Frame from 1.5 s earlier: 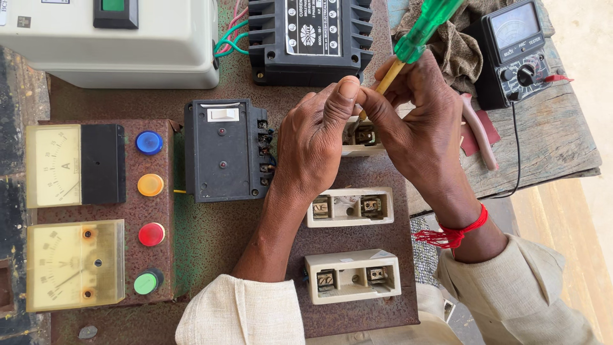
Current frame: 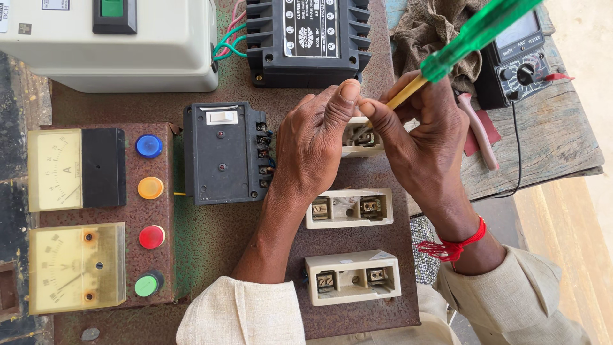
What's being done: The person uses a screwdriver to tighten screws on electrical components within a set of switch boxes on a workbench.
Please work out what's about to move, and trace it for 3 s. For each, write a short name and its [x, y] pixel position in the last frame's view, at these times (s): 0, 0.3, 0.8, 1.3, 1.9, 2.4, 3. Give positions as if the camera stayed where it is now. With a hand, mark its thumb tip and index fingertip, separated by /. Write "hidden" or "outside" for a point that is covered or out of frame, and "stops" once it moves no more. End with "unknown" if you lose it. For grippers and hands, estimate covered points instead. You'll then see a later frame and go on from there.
green-handled screwdriver with yellow shaft: [428, 73] [422, 72] [443, 60] [490, 55] [541, 70] [436, 159] [426, 163]
left hand: [350, 88]/[357, 108] [350, 88]/[358, 112] [359, 102]/[360, 107] [380, 135]/[372, 127] [375, 122]/[372, 117] [454, 92]/[463, 84] [453, 110]/[454, 90]
right hand: [364, 107]/[393, 95] [361, 103]/[388, 91] [380, 94]/[404, 89] [444, 67]/[446, 70] [511, 76]/[497, 86] [437, 172]/[444, 156] [496, 128]/[504, 116]

